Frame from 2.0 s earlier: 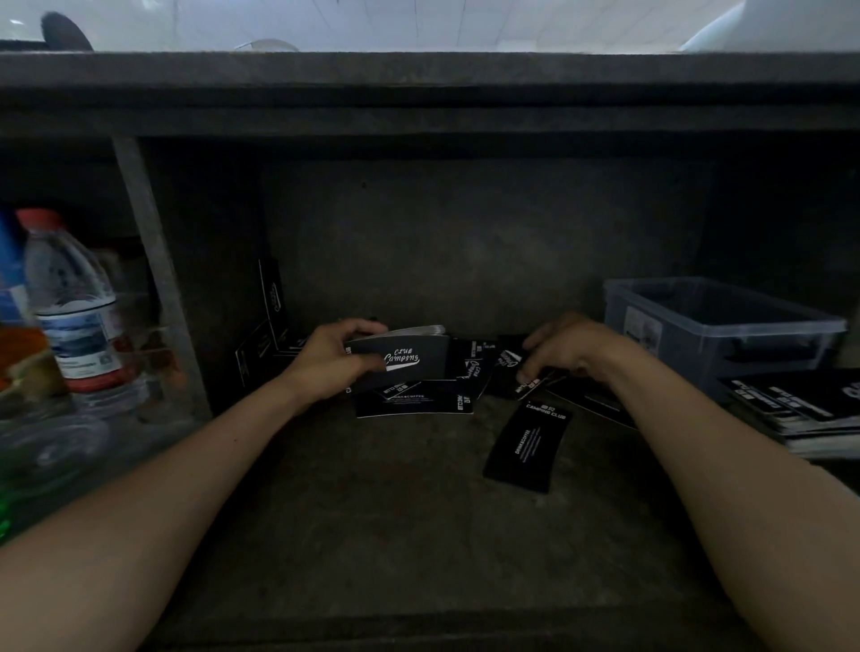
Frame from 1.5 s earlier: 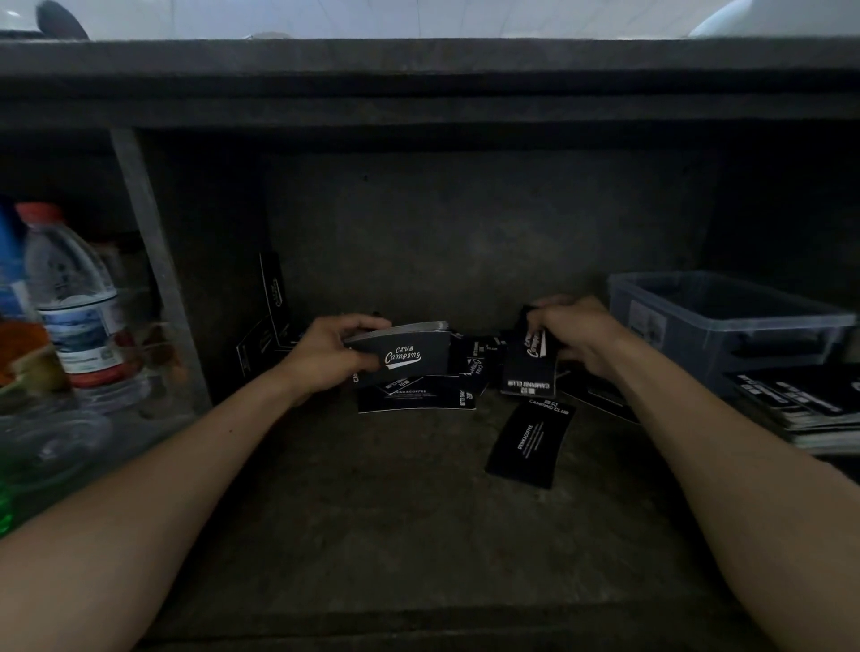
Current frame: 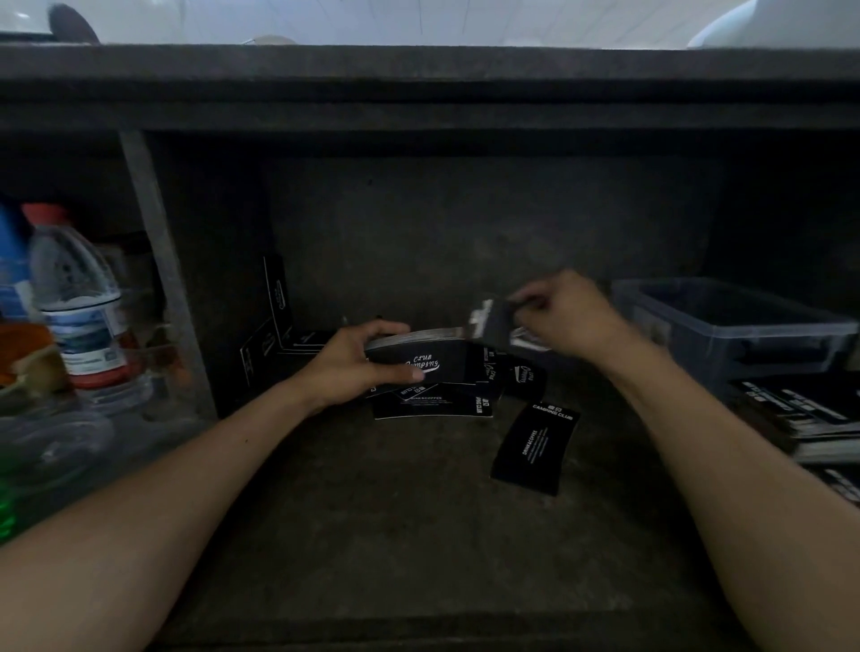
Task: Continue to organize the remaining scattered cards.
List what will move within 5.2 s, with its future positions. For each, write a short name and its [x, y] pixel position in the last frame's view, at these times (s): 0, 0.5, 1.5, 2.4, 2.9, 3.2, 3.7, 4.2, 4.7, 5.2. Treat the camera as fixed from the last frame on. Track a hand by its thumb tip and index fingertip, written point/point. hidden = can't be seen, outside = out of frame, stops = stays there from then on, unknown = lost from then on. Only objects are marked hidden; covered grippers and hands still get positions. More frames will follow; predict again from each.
stack of black cards: [419, 358] [423, 359] [424, 348] [406, 353] [409, 333] [406, 356] [412, 337] [408, 357] [407, 343] [418, 348]
black card with white logo: [536, 445] [533, 455] [447, 368] hidden hidden hidden hidden hidden hidden hidden
black card with white logo: hidden hidden hidden [495, 380] [432, 356] hidden hidden hidden hidden hidden
black card with white logo: hidden hidden hidden hidden hidden [493, 399] [434, 356] hidden hidden hidden
black card with white logo: hidden hidden hidden hidden hidden hidden hidden [505, 332] [421, 353] hidden
black card with white logo: hidden hidden hidden hidden hidden hidden [463, 409] [463, 409] [463, 410] [495, 361]
left hand: [418, 377]/[413, 333] [386, 365]/[410, 332] [390, 373]/[415, 334] [386, 367]/[396, 330] [397, 367]/[401, 323] [374, 367]/[391, 329] [398, 370]/[400, 335] [374, 363]/[396, 330] [381, 357]/[385, 312] [386, 372]/[408, 322]
right hand: [522, 315]/[513, 304] [491, 468]/[503, 419] [472, 363]/[480, 351] [506, 380]/[499, 356] [469, 354]/[476, 329] [520, 419]/[499, 391] [466, 357]/[476, 331] [516, 320]/[521, 293] [447, 389]/[480, 367] [488, 352]/[490, 353]

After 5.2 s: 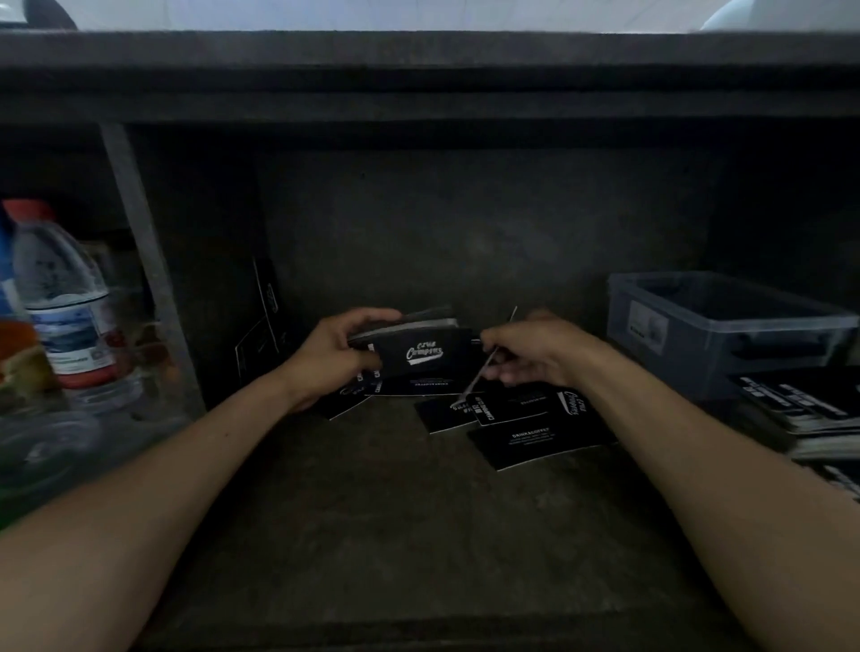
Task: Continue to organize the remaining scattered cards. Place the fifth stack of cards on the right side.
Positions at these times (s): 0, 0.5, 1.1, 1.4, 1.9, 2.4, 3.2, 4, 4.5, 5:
stack of black cards: [410, 344] [419, 349] [415, 355] [411, 353] [431, 376] [698, 356] [837, 449] stops
black card with white logo: [489, 358] [436, 355] hidden hidden hidden hidden hidden hidden hidden hidden
black card with white logo: [527, 401] [529, 399] [517, 340] [442, 359] hidden hidden hidden hidden hidden hidden
left hand: [378, 369]/[400, 318] [388, 360]/[393, 319] [374, 365]/[387, 327] [394, 373]/[395, 325] [408, 385]/[438, 355] [735, 395]/[730, 383] [609, 382]/[589, 385] [345, 344]/[320, 344] [352, 341]/[330, 322] [326, 321]/[302, 331]
right hand: [482, 348]/[484, 349] [556, 398]/[567, 362] [531, 343]/[523, 312] [442, 356]/[459, 304] [481, 370]/[468, 327] outside [768, 365]/[772, 342] [443, 355]/[474, 340] [463, 337]/[486, 335] [380, 371]/[389, 344]

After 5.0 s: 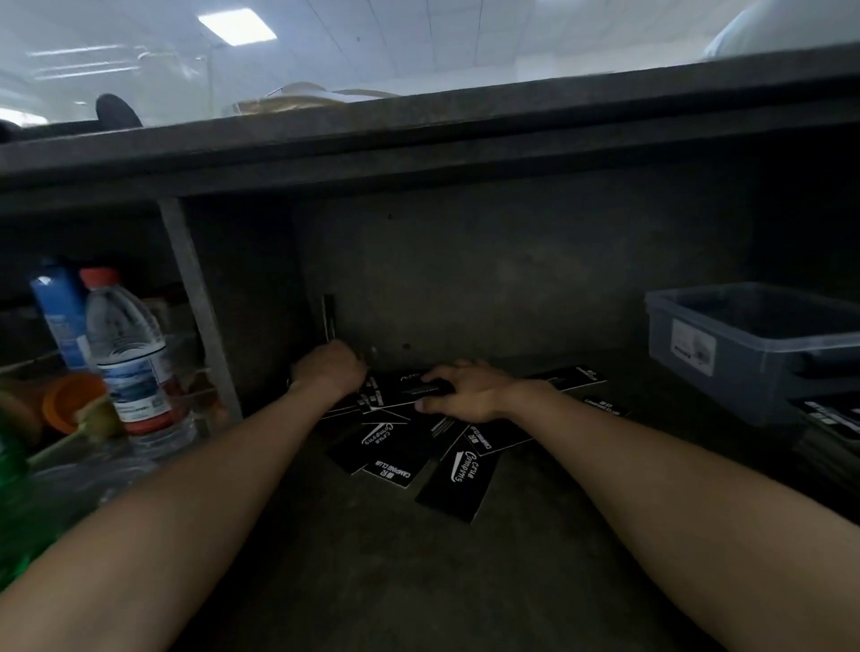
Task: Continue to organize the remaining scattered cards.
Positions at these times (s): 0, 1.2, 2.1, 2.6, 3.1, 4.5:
stack of black cards: hidden [483, 365] [440, 377] [421, 359] [430, 385] [404, 381]
black card with white logo: hidden [474, 420] [492, 424] hidden hidden hidden
black card with white logo: hidden hidden hidden [443, 433] [443, 433] [459, 395]
left hand: [362, 357]/[339, 368] [446, 407]/[448, 346] [392, 375]/[414, 354] [388, 359]/[399, 336] [395, 387]/[414, 361] [393, 389]/[422, 374]
right hand: [416, 405]/[424, 376] [509, 371]/[509, 358] [512, 406]/[507, 376] [507, 388]/[497, 366] [530, 421]/[511, 401] [494, 396]/[493, 377]

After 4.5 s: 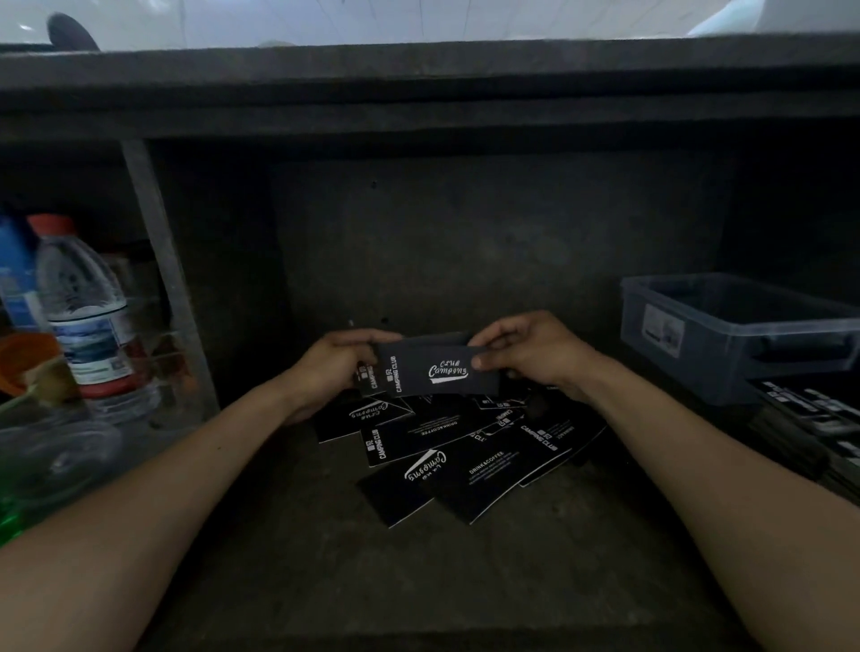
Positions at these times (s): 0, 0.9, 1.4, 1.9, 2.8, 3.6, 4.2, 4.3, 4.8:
stack of black cards: [383, 352] [392, 341] [392, 329] [404, 361] [397, 355] [394, 348] [369, 367] [394, 353] [391, 345]
black card with white logo: hidden hidden [491, 382] [478, 336] hidden hidden hidden hidden hidden
black card with white logo: hidden hidden hidden hidden [502, 365] [426, 347] hidden hidden hidden
black card with white logo: hidden hidden hidden hidden hidden hidden [436, 343] [419, 353] hidden
left hand: [371, 361]/[402, 347] [356, 353]/[378, 322] [352, 345]/[370, 318] [380, 356]/[403, 335] [360, 359]/[382, 334] [383, 358]/[393, 324] [392, 334]/[397, 337] [393, 365]/[394, 338] [360, 358]/[373, 326]
right hand: [473, 369]/[472, 351] [525, 343]/[519, 319] [484, 385]/[494, 358] [485, 340]/[496, 310] [518, 369]/[526, 365] [466, 365]/[480, 323] [467, 340]/[479, 321] [448, 350]/[462, 333] [472, 383]/[465, 359]

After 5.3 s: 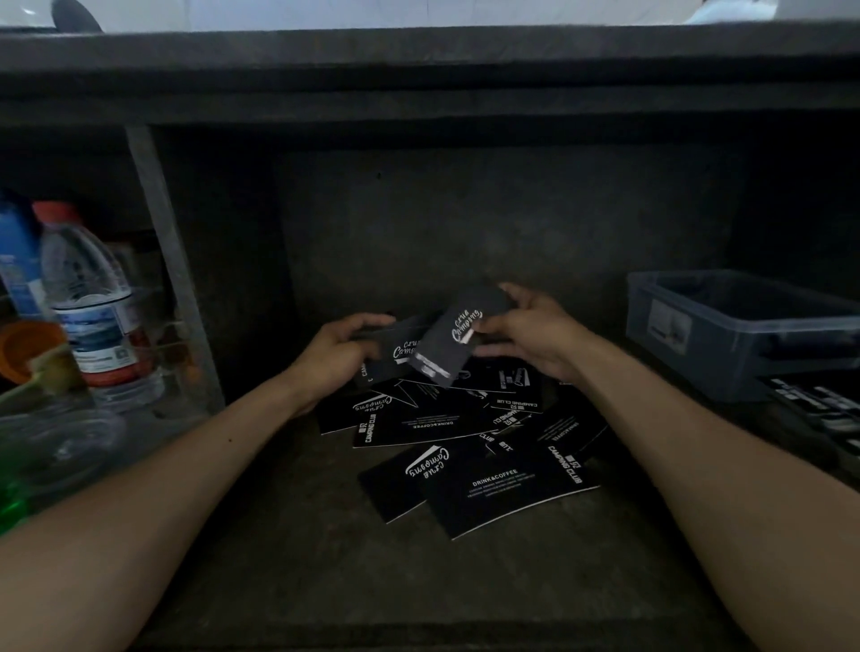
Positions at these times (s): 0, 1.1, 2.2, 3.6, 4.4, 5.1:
stack of black cards: [395, 350] [383, 347] [379, 342] [397, 351] [396, 347] [375, 344]
black card with white logo: hidden hidden hidden hidden [490, 325] [433, 342]
left hand: [378, 353]/[398, 324] [396, 353]/[392, 326] [341, 342]/[362, 319] [369, 355]/[386, 328] [353, 344]/[378, 323] [396, 360]/[391, 331]
right hand: [473, 329]/[476, 292] [457, 340]/[468, 318] [463, 383]/[471, 346] [462, 323]/[473, 309] [483, 322]/[490, 281] [444, 342]/[468, 327]

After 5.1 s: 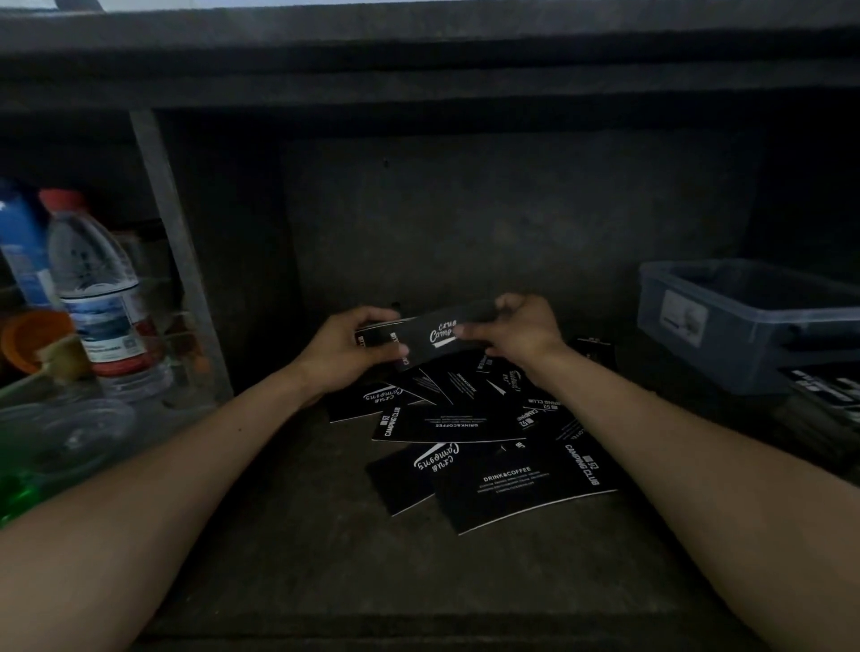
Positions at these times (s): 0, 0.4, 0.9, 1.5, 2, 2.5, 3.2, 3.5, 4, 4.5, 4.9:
stack of black cards: [383, 335] [401, 338] [395, 330] [399, 338] [402, 341] [410, 341] [403, 335] [391, 324] [392, 328] [397, 333] [401, 342]
black card with white logo: [449, 421] [445, 422] [427, 342] hidden hidden hidden hidden hidden hidden hidden hidden
black card with white logo: hidden hidden hidden hidden [476, 397] [478, 343] [427, 336] hidden hidden hidden hidden
black card with white logo: hidden hidden hidden hidden hidden hidden hidden [485, 339] [449, 319] hidden hidden
black card with white logo: hidden hidden hidden hidden hidden hidden hidden hidden hidden [466, 376] [487, 313]
left hand: [405, 351]/[399, 322] [365, 335]/[383, 315] [400, 335]/[399, 326] [368, 340]/[382, 312] [362, 342]/[387, 316] [379, 341]/[401, 318] [389, 341]/[399, 318] [354, 333]/[370, 304] [408, 334]/[398, 312] [363, 332]/[381, 308] [385, 336]/[394, 319]
right hand: [453, 333]/[478, 317] [495, 451]/[475, 411] [448, 339]/[451, 326] [449, 399]/[440, 364] [458, 400]/[452, 366] [499, 317]/[502, 319] [462, 363]/[484, 339] [479, 345]/[484, 335] [466, 305]/[467, 293] [440, 380]/[464, 349] [490, 323]/[507, 281]

